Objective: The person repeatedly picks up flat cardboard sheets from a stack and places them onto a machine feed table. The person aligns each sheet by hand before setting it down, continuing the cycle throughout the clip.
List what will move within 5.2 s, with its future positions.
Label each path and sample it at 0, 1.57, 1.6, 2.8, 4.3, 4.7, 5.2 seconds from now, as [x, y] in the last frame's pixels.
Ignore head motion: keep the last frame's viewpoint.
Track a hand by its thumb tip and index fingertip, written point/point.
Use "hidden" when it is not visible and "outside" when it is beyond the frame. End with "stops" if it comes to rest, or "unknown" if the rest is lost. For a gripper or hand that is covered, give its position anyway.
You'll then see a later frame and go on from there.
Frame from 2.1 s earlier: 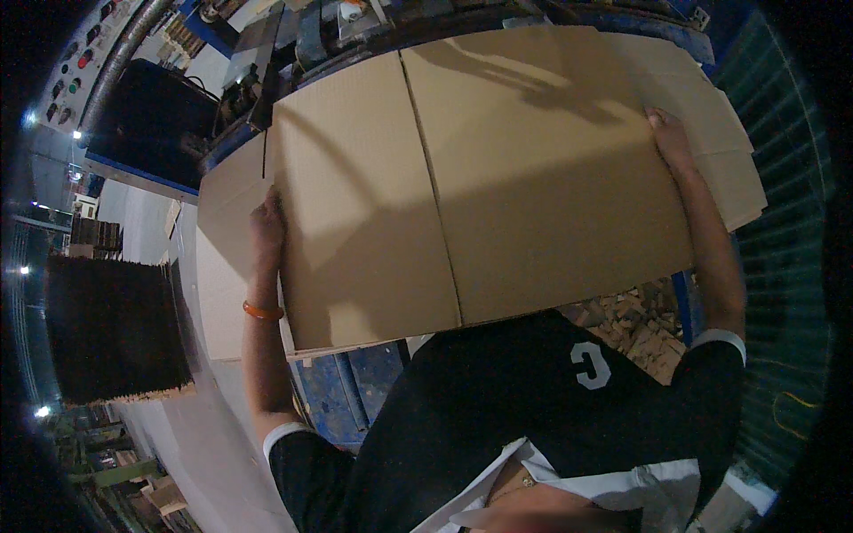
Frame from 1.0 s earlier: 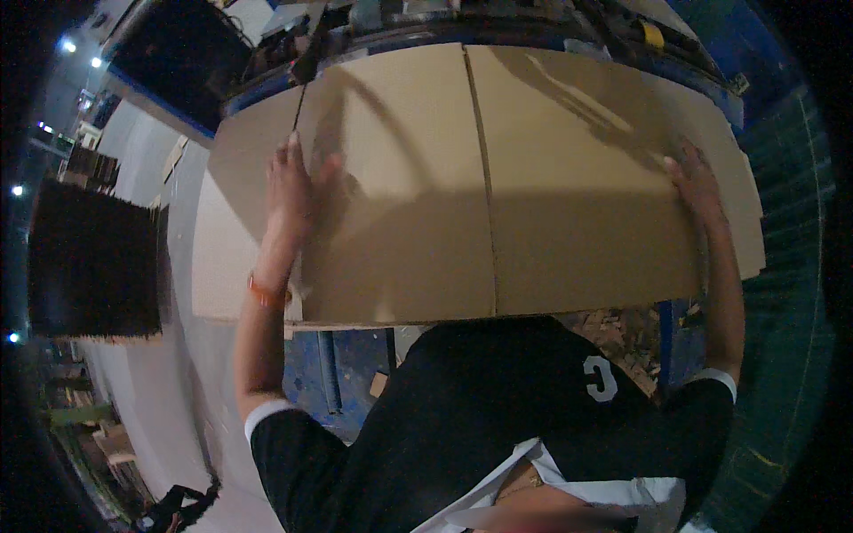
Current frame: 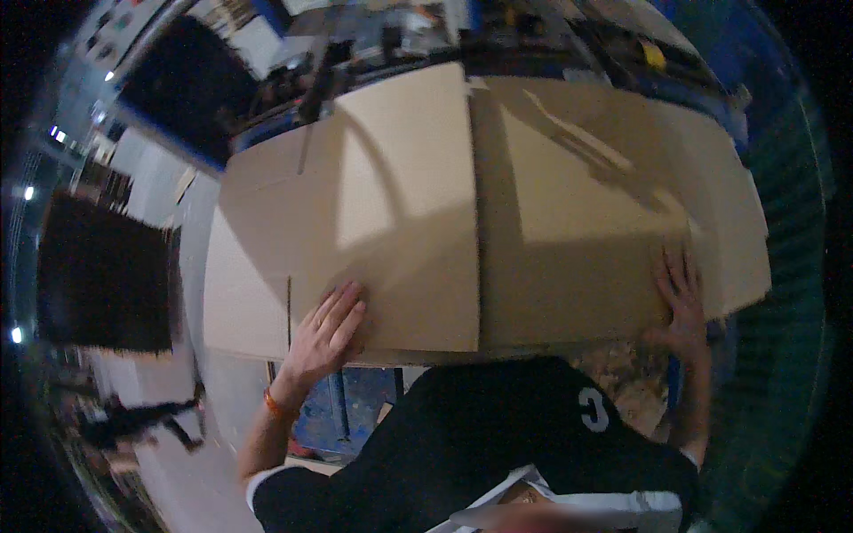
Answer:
brown slotted cardboard sheet: [251, 240] [462, 224] [465, 227] [530, 259] [474, 101] [478, 45] hidden
brown slotted cardboard sheet: hidden hidden hidden [507, 249] [507, 249] [507, 249] [488, 236]
left hand: [363, 336]/[362, 294] [246, 319]/[227, 327] [245, 319]/[227, 326] [168, 295]/[169, 283] [372, 164]/[368, 129] [269, 253]/[224, 255] [220, 309]/[200, 319]
right hand: [636, 327]/[653, 262] [715, 283]/[732, 276] [715, 284]/[731, 278] [765, 255]/[769, 247] [583, 177]/[584, 131] [686, 239]/[698, 209] [735, 269]/[747, 265]

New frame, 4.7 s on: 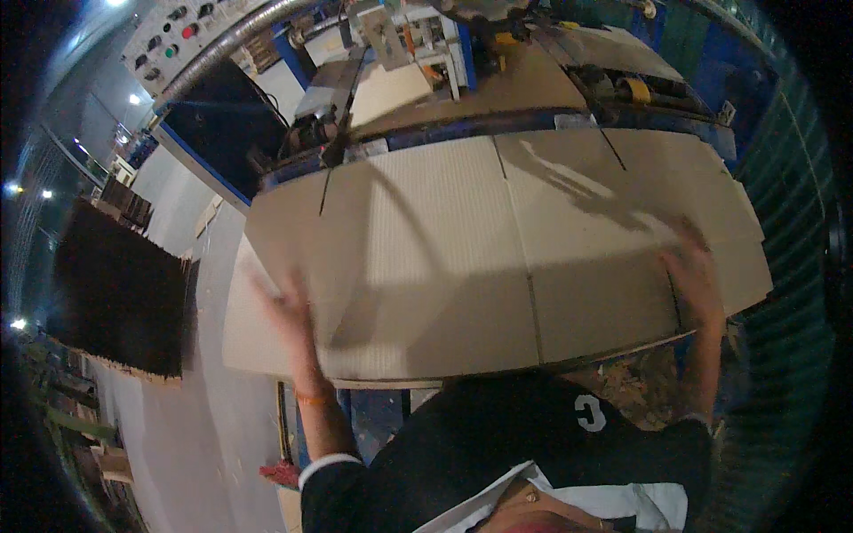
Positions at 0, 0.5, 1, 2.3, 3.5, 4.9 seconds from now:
brown slotted cardboard sheet: [486, 253] [478, 258] [482, 290] [479, 162] hidden hidden
brown slotted cardboard sheet: hidden hidden hidden [484, 283] [478, 248] [496, 265]
left hand: [292, 277]/[252, 274] [242, 324]/[221, 332] [234, 341]/[229, 331] [370, 232]/[381, 197] [272, 330]/[243, 334] [376, 360]/[396, 335]
right hand: [669, 255]/[679, 225] [727, 279]/[740, 274] [766, 315]/[782, 303] [576, 232]/[575, 188] [710, 285]/[730, 279] [595, 376]/[581, 355]

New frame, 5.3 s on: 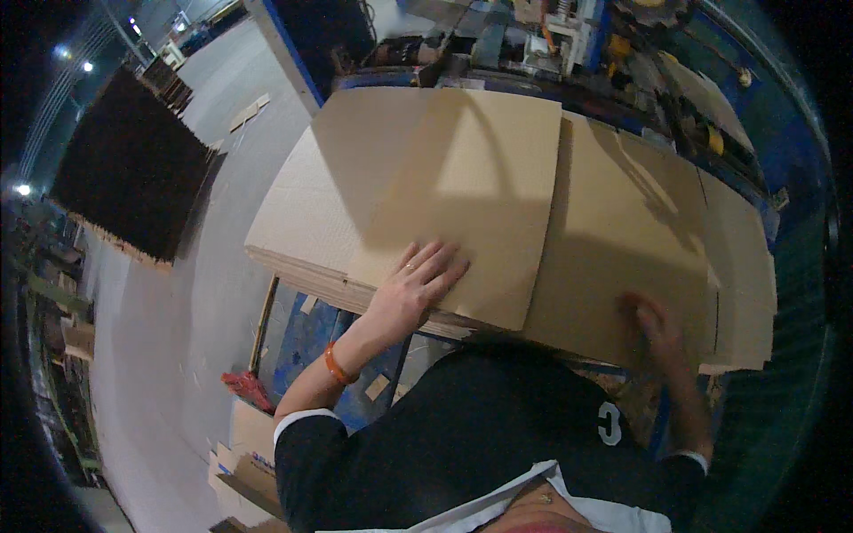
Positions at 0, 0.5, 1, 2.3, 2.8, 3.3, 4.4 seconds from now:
brown slotted cardboard sheet: [546, 227] [542, 217] [535, 207] [541, 208] [539, 207] [548, 219] [557, 226]
left hand: [435, 290]/[467, 259] [439, 235]/[428, 202] [421, 168]/[412, 173] [418, 154]/[420, 156] [419, 147]/[421, 153] [421, 153]/[422, 158] [409, 148]/[395, 150]
right hand: [631, 312]/[628, 285] [549, 179]/[551, 192] [545, 182]/[544, 194] [554, 173]/[558, 178] [554, 168]/[561, 173] [555, 172]/[563, 178] [542, 200]/[547, 203]

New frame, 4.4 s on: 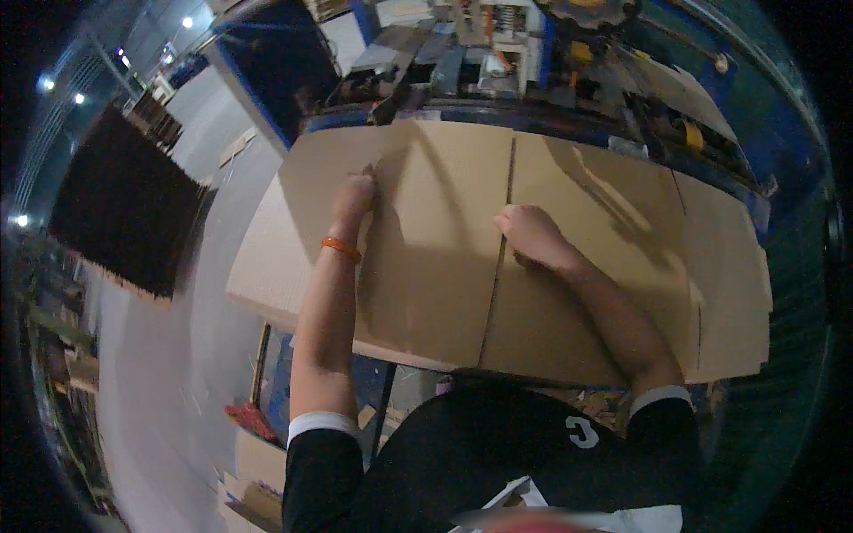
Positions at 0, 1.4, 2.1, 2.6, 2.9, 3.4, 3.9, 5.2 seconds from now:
brown slotted cardboard sheet: [520, 253] [539, 214] [566, 105] hidden hidden hidden hidden hidden
brown slotted cardboard sheet: [280, 240] [280, 240] [280, 240] [548, 257] [553, 261] [531, 272] [529, 263] [513, 90]
left hand: [375, 185]/[362, 187] [395, 275]/[400, 231] [381, 196]/[363, 153] [269, 259]/[238, 267] [246, 267]/[247, 257] [379, 330]/[407, 312] [383, 325]/[414, 308] [338, 224]/[300, 198]
right hand: [502, 229]/[509, 230] [622, 317]/[632, 274] [645, 267]/[665, 242] [732, 341]/[746, 348] [772, 334]/[783, 325] [613, 400]/[609, 390] [617, 387]/[610, 368] [698, 286]/[718, 262]

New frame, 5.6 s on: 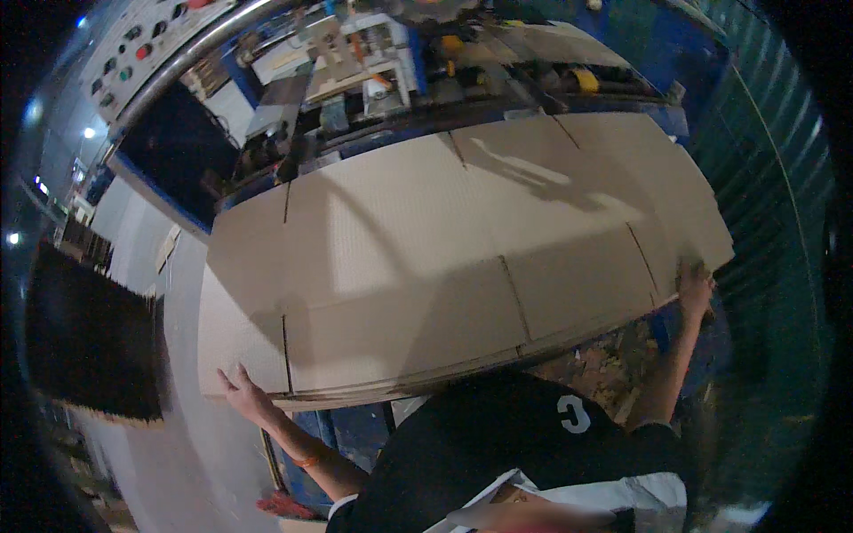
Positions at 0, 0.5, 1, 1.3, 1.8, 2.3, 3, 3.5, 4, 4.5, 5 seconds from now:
brown slotted cardboard sheet: [467, 253] [475, 263] [470, 271] [470, 294] [461, 274] [446, 210] [443, 94] hidden hidden hidden hidden
brown slotted cardboard sheet: hidden hidden [452, 360] [452, 360] [452, 360] [452, 360] [452, 360] [470, 251] [451, 269] [464, 260] [434, 187]
left hand: [238, 365]/[223, 367] [175, 372]/[169, 370] [165, 345]/[160, 326] [192, 353]/[183, 338] [368, 377]/[385, 347] [341, 308]/[353, 272] [249, 312]/[210, 306] [195, 381]/[188, 380] [228, 373]/[211, 360] [356, 379]/[371, 355] [336, 284]/[340, 251]
right hand: [681, 266]/[699, 260] [706, 230]/[716, 229] [723, 240]/[729, 235] [751, 243]/[757, 227] [568, 358]/[549, 345] [561, 282]/[549, 228] [648, 235]/[669, 213] [709, 236]/[717, 232] [608, 348]/[598, 335] [580, 351]/[563, 330] [558, 243]/[550, 198]

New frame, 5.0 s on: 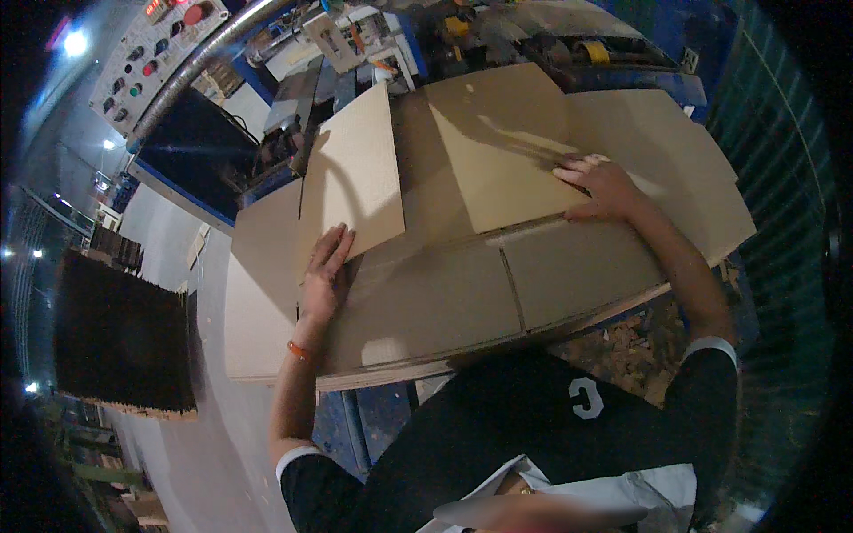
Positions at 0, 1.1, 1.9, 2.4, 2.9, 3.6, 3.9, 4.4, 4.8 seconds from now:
brown slotted cardboard sheet: [473, 280] [496, 238] [444, 233] [456, 239] [478, 245] [469, 206] [457, 175] [465, 193] [463, 198]
left hand: [353, 265]/[353, 233] [232, 364]/[224, 358] [252, 353]/[237, 359] [226, 348]/[222, 339] [359, 355]/[364, 332] [351, 323]/[353, 283] [349, 295]/[356, 260] [298, 220]/[297, 225] [302, 222]/[298, 227]
right hand: [573, 217]/[562, 171] [693, 225]/[708, 214] [718, 211]/[728, 208] [759, 186]/[763, 167] [602, 322]/[586, 314] [587, 279]/[573, 230] [579, 214]/[572, 184] [597, 119]/[598, 123] [597, 122]/[602, 123]

